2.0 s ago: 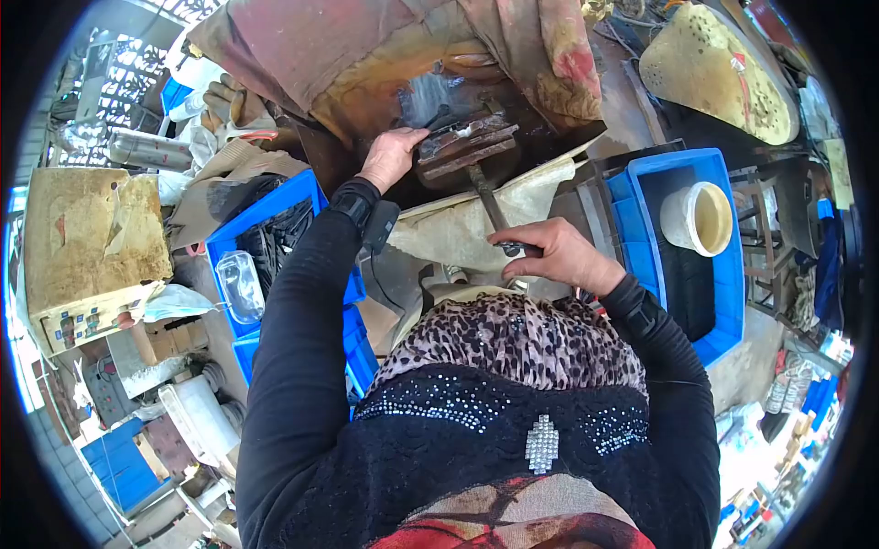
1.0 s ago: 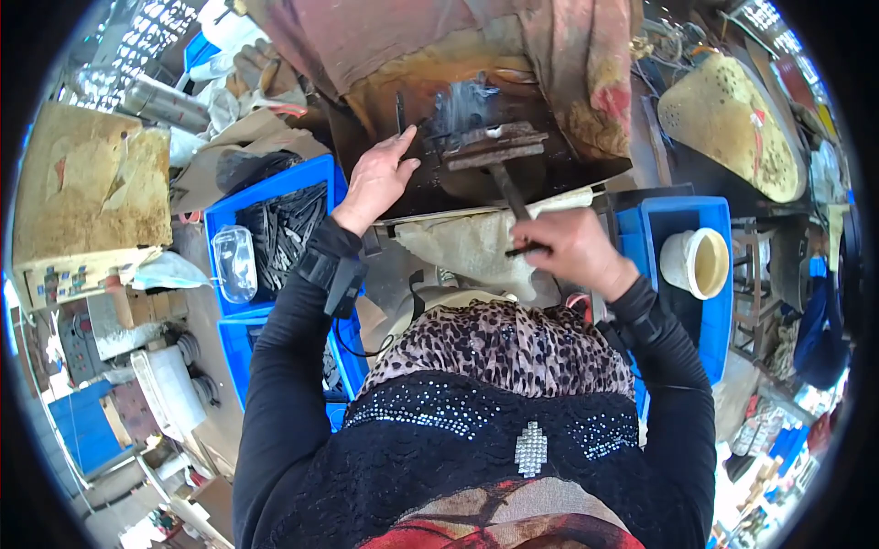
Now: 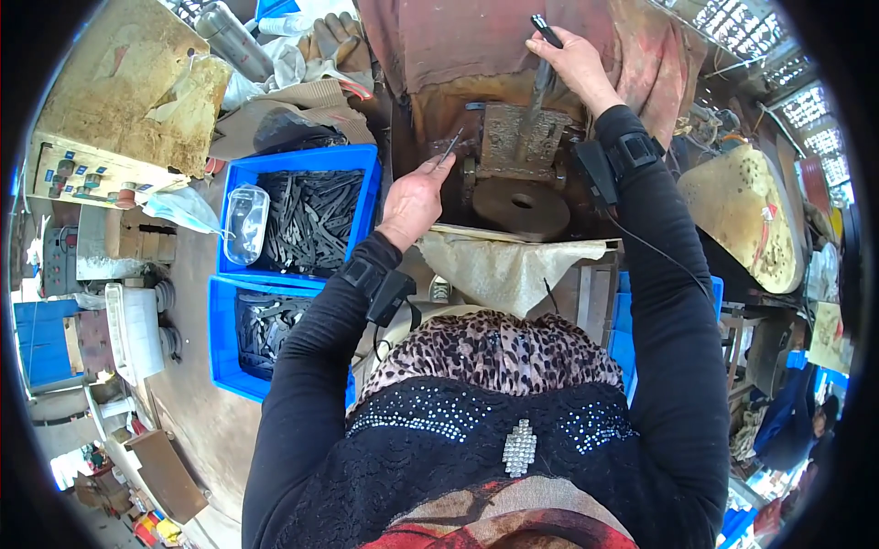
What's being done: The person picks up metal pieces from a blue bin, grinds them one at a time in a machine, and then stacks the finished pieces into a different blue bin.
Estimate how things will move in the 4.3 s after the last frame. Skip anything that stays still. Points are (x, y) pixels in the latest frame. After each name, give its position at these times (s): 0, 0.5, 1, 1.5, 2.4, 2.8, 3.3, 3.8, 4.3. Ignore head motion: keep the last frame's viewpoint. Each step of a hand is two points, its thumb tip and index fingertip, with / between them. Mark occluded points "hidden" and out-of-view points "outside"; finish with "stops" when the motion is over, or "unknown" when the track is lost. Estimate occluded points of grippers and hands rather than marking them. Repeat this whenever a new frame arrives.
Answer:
hinged metal fixture with lever handle: (529, 126) (515, 127) (515, 127) (515, 127) (515, 127) (515, 127) (515, 127) (515, 127) (506, 128)
bunch of dark metal strips: (547, 32) (568, 75) (553, 183) (514, 161) (512, 172) (511, 185) (532, 177) (565, 51) (517, 44)
flat dark metal strip: (448, 148) (444, 147) (444, 150) (463, 158) (491, 154) (488, 157) (483, 170) (450, 166) hidden
left hand: (432, 190)/(451, 158) (430, 188)/(446, 156) (415, 186)/(443, 160) (437, 181)/(466, 173) (466, 185)/(483, 190) (466, 194)/(488, 196) (462, 192)/(491, 177) (433, 190)/(449, 175) (433, 200)/(442, 191)
right hand: (529, 42)/(536, 36) (553, 88)/(564, 82) (545, 190)/(554, 190) (497, 168)/(495, 160) (496, 183)/(495, 176) (499, 190)/(504, 184) (512, 185)/(516, 181) (550, 52)/(559, 44) (510, 49)/(521, 43)

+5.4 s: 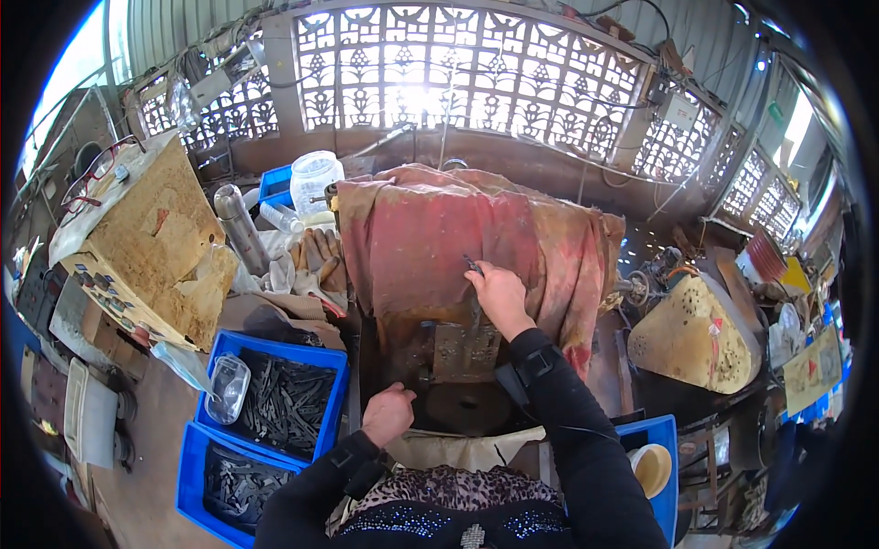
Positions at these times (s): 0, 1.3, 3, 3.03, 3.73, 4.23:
hinged metal fixture with lever handle: (470, 340) (468, 341) (466, 345) (465, 346) (467, 343) (465, 387)
bunch of dark metal strips: (474, 266) (472, 267) (468, 267) (468, 266) (473, 253) (491, 382)
left hand: (406, 406)/(412, 401) (405, 407)/(409, 406) (402, 408)/(403, 409) (402, 407)/(403, 408) (403, 402)/(405, 403) (398, 377)/(409, 369)
right hand: (470, 273)/(479, 267) (467, 273)/(477, 267) (466, 276)/(474, 270) (466, 274)/(475, 269) (468, 263)/(478, 260) (483, 388)/(490, 378)

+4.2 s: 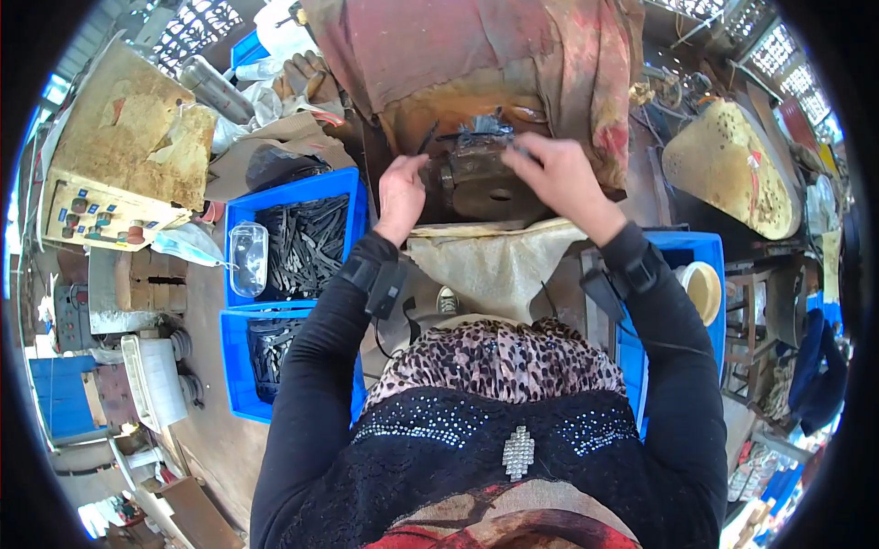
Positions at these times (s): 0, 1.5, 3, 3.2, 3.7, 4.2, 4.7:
hinged metal fixture with lever handle: (492, 162) (516, 207) (516, 207) (516, 207) (505, 165) (490, 125) (490, 125)
bunch of dark metal strips: (522, 151) (538, 160) (577, 187) (600, 176) (587, 160) (585, 160) (580, 160)
flat dark metal strip: (427, 139) (498, 157) (490, 171) (519, 171) hidden hidden hidden
left hand: (417, 174)/(427, 163) (507, 184)/(503, 179) (447, 179)/(469, 168) (478, 200)/(500, 184) (525, 221)/(540, 210) (498, 62)/(490, 40) (498, 61)/(487, 39)
right hand: (513, 158)/(520, 148) (532, 138)/(522, 139) (569, 182)/(563, 182) (588, 167)/(584, 163) (578, 167)/(580, 165) (575, 169)/(577, 166) (571, 171)/(573, 167)

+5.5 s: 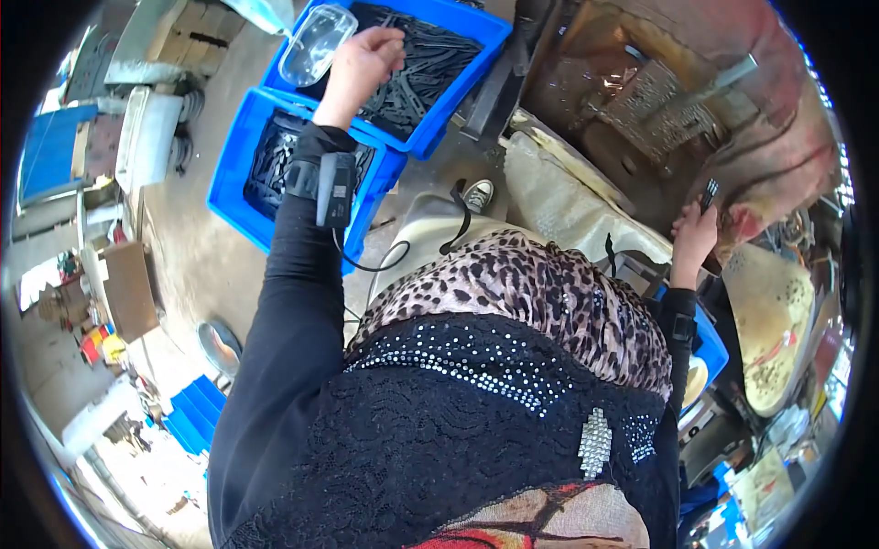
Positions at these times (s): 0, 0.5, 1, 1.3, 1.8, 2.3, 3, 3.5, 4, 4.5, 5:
bunch of dark metal strips: (707, 198) (703, 198) (701, 194) (699, 192) (698, 189) (698, 186) (697, 182) (698, 186) (683, 185) (688, 182) (690, 186)
flat dark metal strip: hidden hidden hidden hidden hidden hidden (297, 181) (360, 115) (590, 57) (589, 75) (590, 83)
left hand: (403, 45)/(406, 39) (314, 123)/(313, 117) (353, 169)/(349, 166) (352, 158)/(349, 153) (307, 168)/(306, 156) (314, 184)/(319, 175) (293, 197)/(293, 192) (356, 111)/(353, 87) (543, 77)/(570, 77) (559, 93)/(568, 95) (558, 98)/(566, 99)
right hand: (694, 202)/(694, 199) (693, 202)/(692, 203) (690, 203)/(689, 205) (689, 200)/(688, 201) (687, 196)/(686, 198) (687, 194)/(687, 197) (686, 192)/(685, 194) (686, 193)/(686, 197) (677, 199)/(679, 203) (674, 190)/(672, 193) (677, 190)/(675, 193)

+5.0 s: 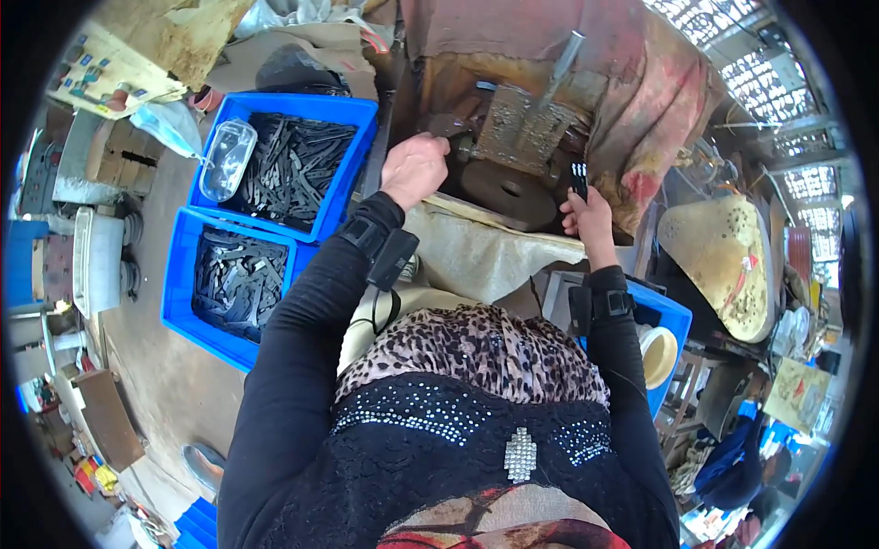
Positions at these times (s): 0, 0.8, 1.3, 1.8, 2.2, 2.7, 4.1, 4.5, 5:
hinged metal fixture with lever handle: (530, 121) (535, 120) (537, 119) (539, 124) (540, 122) (540, 125) (529, 184) (520, 189) (524, 194)
bunch of dark metal strips: (580, 183) (583, 33) (578, 27) (582, 24) (583, 25) (582, 27) (505, 253) (503, 259) (545, 203)
left hand: (434, 157)/(442, 155) (445, 168)/(446, 168) (444, 174)/(445, 174) (437, 178)/(440, 181) (439, 178)/(442, 178) (444, 172)/(446, 172) (452, 137)/(450, 139) (449, 147)/(444, 151) (452, 153)/(448, 154)
right hand: (568, 192)/(568, 196) (574, 35)/(590, 32) (570, 34)/(583, 37) (574, 34)/(587, 38) (575, 35)/(587, 40) (573, 35)/(586, 41) (506, 262)/(512, 248) (497, 268)/(501, 255) (534, 212)/(528, 197)

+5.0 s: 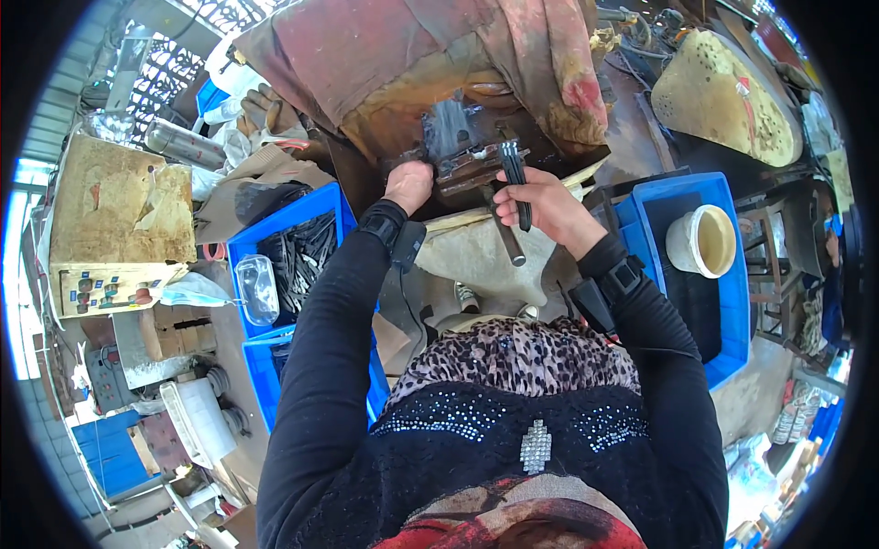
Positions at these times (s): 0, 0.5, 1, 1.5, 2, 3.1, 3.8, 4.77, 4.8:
hinged metal fixture with lever handle: (481, 181) (481, 181) (481, 181) (481, 181) (488, 183) (474, 123) (475, 107) (459, 110) (459, 110)
bunch of dark metal strips: (515, 176) (519, 171) (508, 143) (533, 193) (515, 265) (475, 43) outside (545, 117) (546, 119)
flat dark metal strip: (459, 158) (458, 161) (487, 163) hidden hidden hidden hidden hidden hidden
left hand: (425, 179)/(423, 182) (425, 179)/(420, 182) (475, 176)/(477, 170) (423, 160)/(441, 144) (428, 169)/(448, 156) (412, 195)/(411, 177) (424, 196)/(421, 187) (388, 203)/(389, 187) (371, 212)/(370, 196)
right hand: (509, 191)/(498, 180) (512, 175)/(504, 168) (493, 138)/(492, 136) (523, 208)/(525, 202) (511, 284)/(504, 257) (464, 68)/(467, 53) (454, 20)/(450, 16) (543, 139)/(547, 140) (543, 140)/(547, 140)

